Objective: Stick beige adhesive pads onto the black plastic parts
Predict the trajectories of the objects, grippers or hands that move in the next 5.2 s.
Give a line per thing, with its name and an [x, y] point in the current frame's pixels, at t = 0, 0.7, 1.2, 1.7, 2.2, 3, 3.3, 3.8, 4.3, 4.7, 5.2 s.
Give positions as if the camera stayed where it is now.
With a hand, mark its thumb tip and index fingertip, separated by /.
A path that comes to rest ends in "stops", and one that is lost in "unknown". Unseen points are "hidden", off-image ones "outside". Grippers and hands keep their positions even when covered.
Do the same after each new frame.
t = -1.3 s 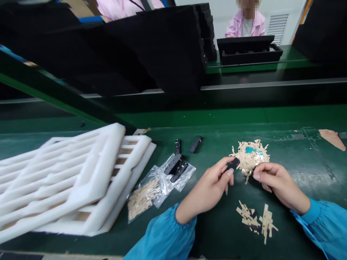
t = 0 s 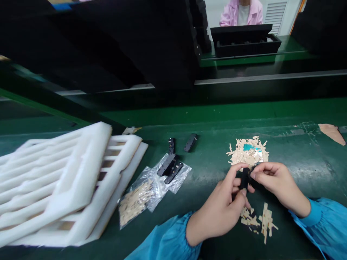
left hand: [246, 193]/[249, 169] [244, 192]/[250, 169] [245, 192]/[250, 170] [245, 191]/[248, 168] [248, 192]/[249, 170] [249, 189]/[248, 169] [250, 187]/[248, 168] [252, 187]/[250, 167] [249, 177]/[243, 193] [250, 181]/[244, 198] [250, 182]/[246, 197]
right hand: [250, 174]/[252, 180] [249, 175]/[253, 179] [249, 176]/[253, 180] [250, 175]/[255, 177] [248, 180]/[253, 184] [245, 184]/[254, 181] [244, 186]/[252, 182] [251, 173]/[255, 181] [250, 179]/[253, 181] [248, 184]/[254, 178] [256, 174]/[260, 178]

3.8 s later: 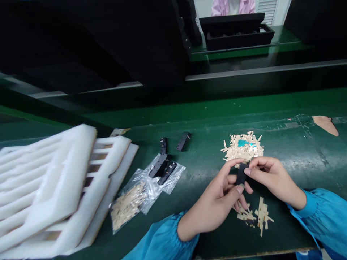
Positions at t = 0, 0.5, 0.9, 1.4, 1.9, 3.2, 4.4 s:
black plastic part: [241, 175] [240, 177] [240, 181] [240, 181] [241, 198] [254, 135] [262, 102]
left hand: [246, 184]/[244, 163] [242, 174]/[238, 189] [243, 178]/[238, 195] [244, 179]/[240, 194] [247, 196]/[240, 212] [229, 168]/[224, 145] [253, 195]/[247, 200]
right hand: [244, 170]/[249, 177] [244, 176]/[247, 177] [242, 181]/[249, 174] [250, 170]/[254, 174] [249, 178]/[251, 172] [259, 141]/[258, 154] [254, 189]/[260, 189]

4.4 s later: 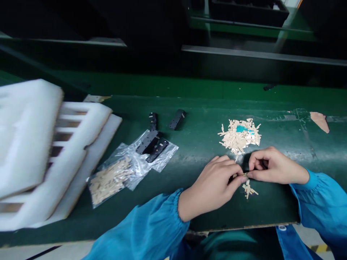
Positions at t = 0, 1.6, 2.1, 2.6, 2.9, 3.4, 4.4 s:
small adhesive pad: [245, 174] hidden hidden hidden [244, 155] [243, 160] [242, 161]

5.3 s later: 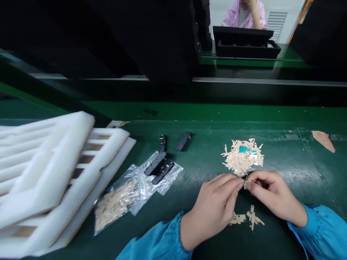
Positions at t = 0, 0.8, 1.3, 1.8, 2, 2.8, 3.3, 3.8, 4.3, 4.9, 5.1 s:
small adhesive pad: [246, 184] [246, 185] [246, 186] [246, 184] [246, 183] [244, 181] [245, 181] [243, 180] [239, 176] [248, 194] [247, 187]
left hand: [238, 186]/[246, 187] [241, 186]/[245, 194] [240, 188]/[243, 193] [238, 182]/[243, 187] [244, 186]/[246, 192] [241, 185]/[243, 189] [243, 187]/[245, 190] [239, 182]/[242, 187] [238, 178]/[235, 180] [250, 198]/[242, 194] [248, 193]/[246, 192]
right hand: [248, 185]/[248, 192] [249, 185]/[248, 191] [248, 186]/[248, 191] [250, 187]/[253, 194] [251, 187]/[254, 194] [249, 183]/[245, 190] [250, 185]/[246, 190] [254, 177]/[250, 183] [252, 170]/[256, 177] [249, 194]/[252, 194] [246, 184]/[248, 186]

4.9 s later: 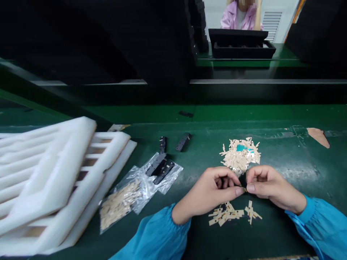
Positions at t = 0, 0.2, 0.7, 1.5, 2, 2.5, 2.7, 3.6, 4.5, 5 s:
small stack of black plastic parts: [183, 142] [183, 142] [183, 142] [183, 142] [185, 146] [198, 168] [198, 165] [201, 176] stops
small adhesive pad: [244, 189] [243, 183] [244, 179] [245, 180] [253, 169] [252, 175] [250, 171] hidden hidden [243, 172]
left hand: [246, 193]/[239, 190] [244, 189]/[242, 188] [243, 183]/[243, 187] [247, 179]/[242, 182] [188, 151]/[185, 149] [186, 164]/[185, 164] [203, 168]/[198, 170] unknown
right hand: [244, 190]/[248, 190] [242, 180]/[244, 183] [242, 181]/[245, 185] [244, 183]/[247, 189] [253, 170]/[258, 181] [253, 175]/[255, 178] [252, 174]/[254, 176] unknown

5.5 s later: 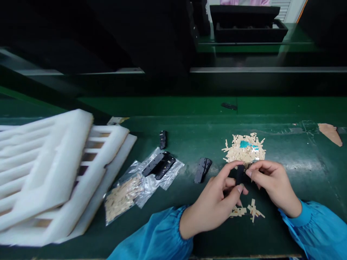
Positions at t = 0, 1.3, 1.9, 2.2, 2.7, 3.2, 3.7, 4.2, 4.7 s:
left hand: [241, 187]/[242, 164] [241, 189]/[243, 166] [241, 187]/[242, 165] [242, 188]/[241, 165] [242, 189]/[242, 166] [243, 188]/[242, 166] [244, 190]/[244, 166] [244, 177]/[239, 195] [244, 178]/[238, 194]
right hand: [247, 172]/[247, 176] [245, 174]/[248, 177] [245, 171]/[250, 175] [245, 175]/[249, 179] [244, 177]/[249, 181] [243, 177]/[249, 181] [246, 173]/[249, 177] [245, 179]/[248, 181] [239, 183]/[247, 177]

